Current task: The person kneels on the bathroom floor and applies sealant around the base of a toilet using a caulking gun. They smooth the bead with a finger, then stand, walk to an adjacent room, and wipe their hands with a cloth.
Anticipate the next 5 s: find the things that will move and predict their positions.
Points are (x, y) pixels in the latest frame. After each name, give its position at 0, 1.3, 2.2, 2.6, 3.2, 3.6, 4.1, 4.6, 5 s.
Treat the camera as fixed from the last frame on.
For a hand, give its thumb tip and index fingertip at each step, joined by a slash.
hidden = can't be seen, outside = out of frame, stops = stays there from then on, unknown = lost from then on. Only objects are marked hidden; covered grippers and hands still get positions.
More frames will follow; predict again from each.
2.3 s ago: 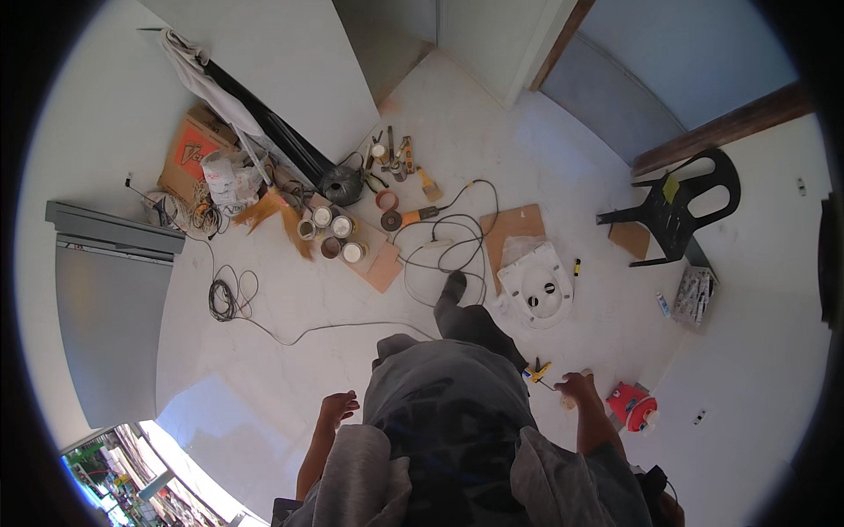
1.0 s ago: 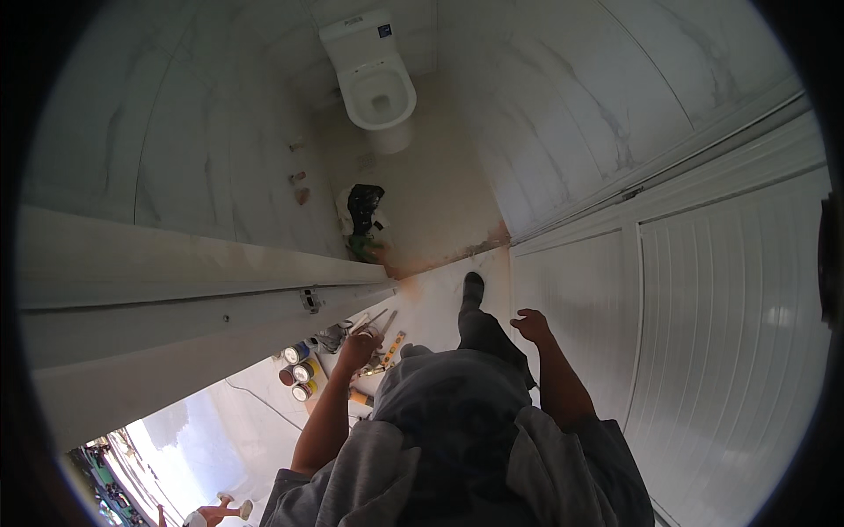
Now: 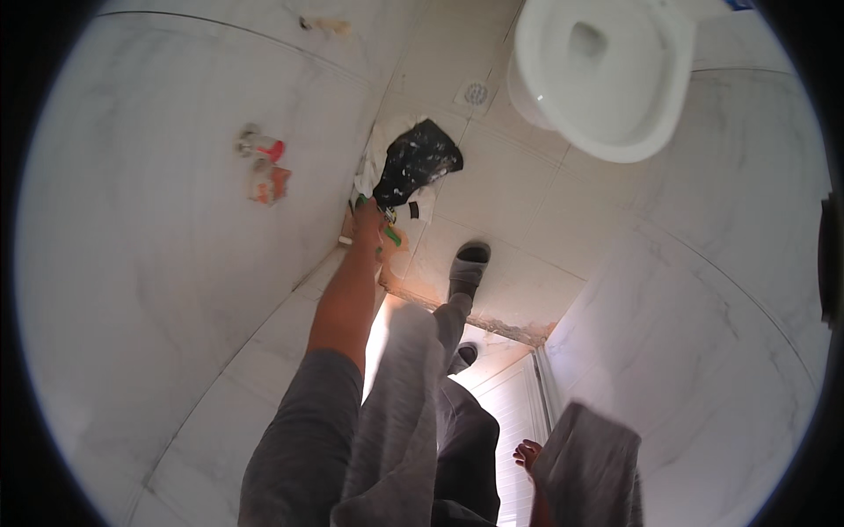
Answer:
cream and black rags: (409, 169) outside (226, 486) (131, 465) outside outside outside outside (233, 517)
left hand: (374, 197)/(379, 206) outside/(403, 521) (184, 486)/(186, 479) (180, 480)/(176, 473) outside outside outside outside (252, 526)/(240, 517)
right hand: (519, 446)/(521, 442) (451, 468)/(456, 459) (381, 478)/(389, 470) (351, 466)/(358, 459) (359, 460)/(369, 449) (272, 438)/(276, 427) (239, 460)/(243, 454) (213, 488)/(216, 487) (236, 503)/(225, 497)

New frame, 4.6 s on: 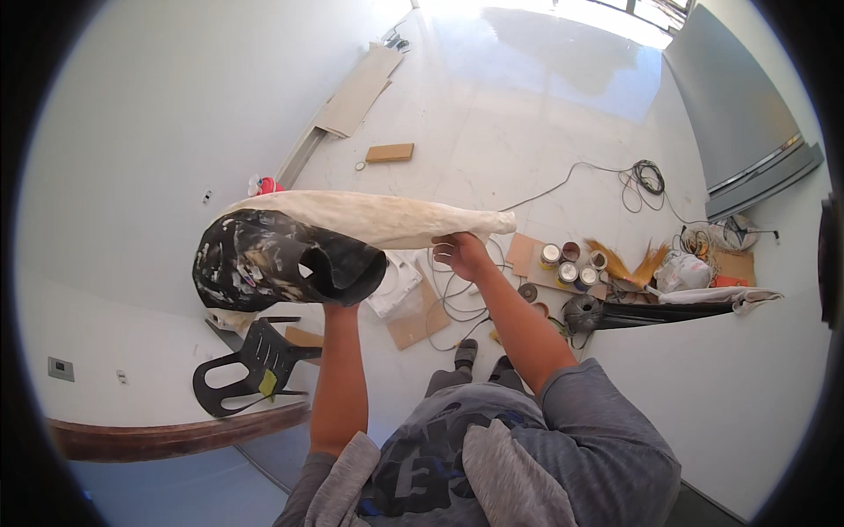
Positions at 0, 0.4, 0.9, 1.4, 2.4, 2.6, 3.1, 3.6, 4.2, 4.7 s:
cream and black rags: (323, 241) (414, 270) (405, 279) (295, 297) (329, 303) (343, 307) (314, 301) (306, 298) (273, 309) (276, 311)
left hand: (307, 253)/(317, 227) (343, 277)/(358, 250) (406, 231)/(415, 235) (276, 268)/(287, 262) (316, 271)/(326, 268) (336, 285)/(340, 285) (299, 268)/(313, 262) (291, 270)/(303, 262) (272, 275)/(288, 272) (266, 281)/(274, 272)
right hand: (447, 229)/(436, 229) (448, 290)/(447, 262) (502, 327)/(502, 309) (474, 262)/(457, 255) (300, 247)/(305, 241) (307, 259)/(300, 274) (279, 267)/(278, 262) (326, 281)/(297, 266) (319, 320)/(274, 289) (308, 319)/(271, 280)

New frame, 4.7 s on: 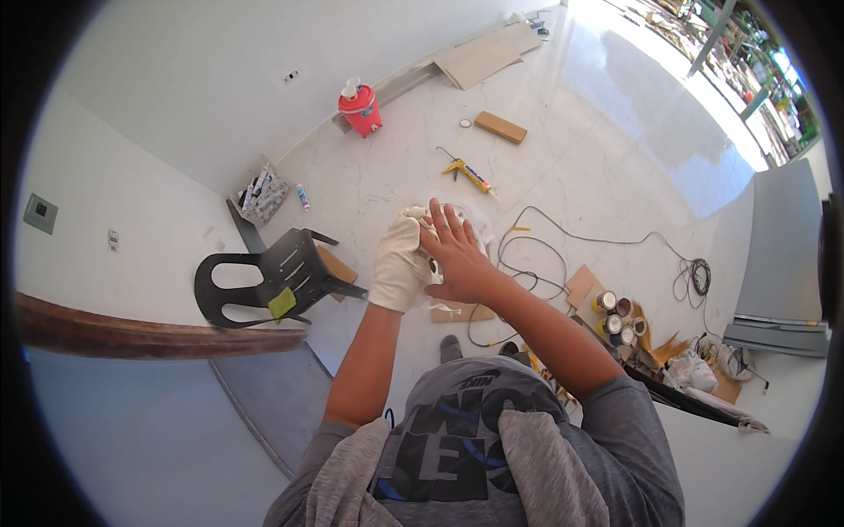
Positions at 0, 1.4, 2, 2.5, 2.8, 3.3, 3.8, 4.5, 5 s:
cream and black rags: (401, 262) (397, 251) (386, 278) (406, 282) (404, 288) (415, 280) (414, 272) (435, 258) (450, 268)
left hand: (407, 222)/(418, 215) (383, 204)/(397, 212) (421, 272)/(421, 242) (432, 265)/(427, 248) (434, 290)/(430, 257) (425, 254)/(427, 243) (424, 248)/(431, 243) (427, 241)/(447, 234) (467, 239)/(473, 216)
right hand: (435, 287)/(413, 223) (448, 305)/(422, 254) (445, 315)/(431, 293) (425, 321)/(405, 295) (427, 330)/(406, 307) (443, 332)/(434, 314) (440, 325)/(432, 312) (413, 274)/(438, 238) (528, 228)/(486, 204)

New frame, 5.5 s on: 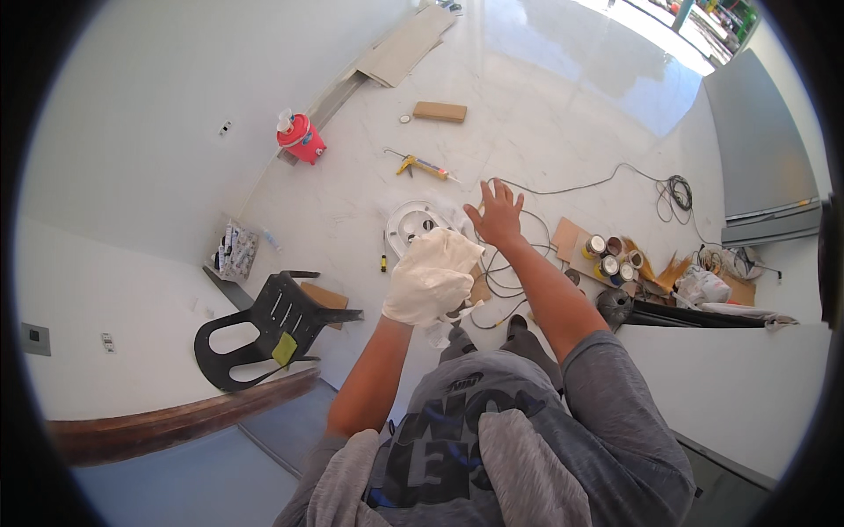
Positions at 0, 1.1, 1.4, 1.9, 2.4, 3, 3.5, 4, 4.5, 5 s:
cream and black rags: (433, 277) (492, 229) (508, 218) (526, 216) (556, 210) (553, 219) (556, 220) (562, 216) (559, 221) (550, 219)
left hand: (453, 263)/(457, 236) (433, 245)/(424, 203) (474, 239)/(457, 201) (492, 233)/(485, 189) (494, 239)/(499, 189) (489, 238)/(513, 194) (505, 239)/(511, 190) (497, 240)/(506, 197) (511, 253)/(520, 208) (523, 252)/(530, 210)
right hand: (462, 214)/(476, 194) (461, 228)/(452, 211) (469, 192)/(461, 194) (494, 179)/(484, 195) (522, 208)/(513, 199) (530, 234)/(520, 200) (518, 219)/(515, 198) (544, 227)/(533, 205) (527, 231)/(510, 199) (521, 214)/(511, 198)

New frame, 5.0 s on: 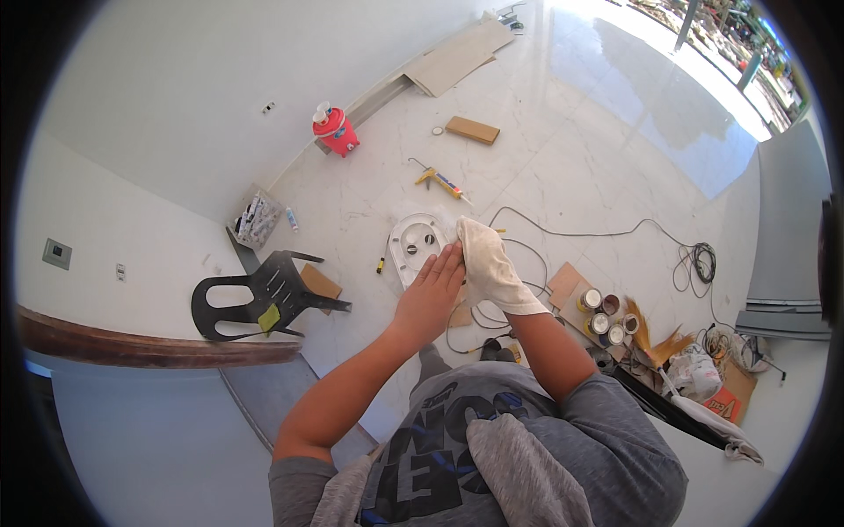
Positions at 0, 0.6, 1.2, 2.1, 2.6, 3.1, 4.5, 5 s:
cream and black rags: (492, 267) (475, 283) (492, 275) (507, 278) (487, 270) (443, 263) (415, 261) (349, 273)
left hand: (443, 294)/(458, 256) (441, 300)/(453, 274) (433, 301)/(447, 293) (453, 300)/(472, 290) (363, 258)/(404, 219) (352, 248)/(422, 224) (368, 259)/(336, 245) (292, 280)/(271, 273)
right hand: (459, 256)/(455, 238) (450, 290)/(440, 273) (462, 297)/(433, 260) (485, 301)/(459, 265) (452, 269)/(443, 243) (408, 259)/(404, 241) (368, 260)/(360, 256) (297, 276)/(296, 288)

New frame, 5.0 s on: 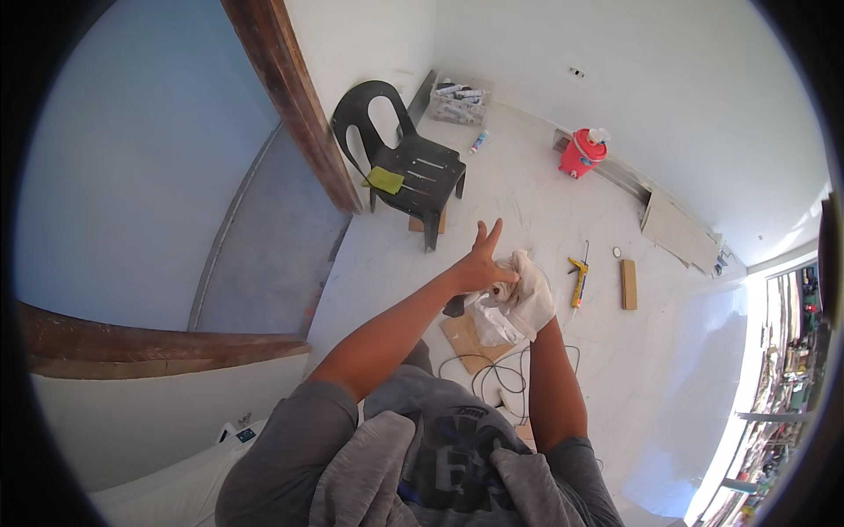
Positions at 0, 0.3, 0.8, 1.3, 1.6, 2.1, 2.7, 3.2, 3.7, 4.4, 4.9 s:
cream and black rags: (520, 296) (472, 251) (435, 118) (407, 105) (406, 77) (414, 171) (414, 171) (414, 171) (414, 171) hidden hidden
left hand: (512, 264)/(494, 218) (449, 188)/(439, 184) (373, 219)/(381, 232) (325, 307)/(331, 323) (342, 313)/(348, 331) (340, 306)/(345, 327) (347, 284)/(344, 296) (301, 251)/(303, 260) (307, 338)/(318, 354) (148, 267)/(154, 280) (67, 252)/(80, 237)
right hand: (513, 262)/(494, 260) (462, 194)/(441, 188) (416, 65)/(401, 82) (386, 64)/(382, 75) (380, 45)/(381, 46) (443, 222)/(451, 226) (463, 164)/(473, 167) outside (171, 9)/(155, 9) (160, 170)/(146, 176) (101, 201)/(99, 244)

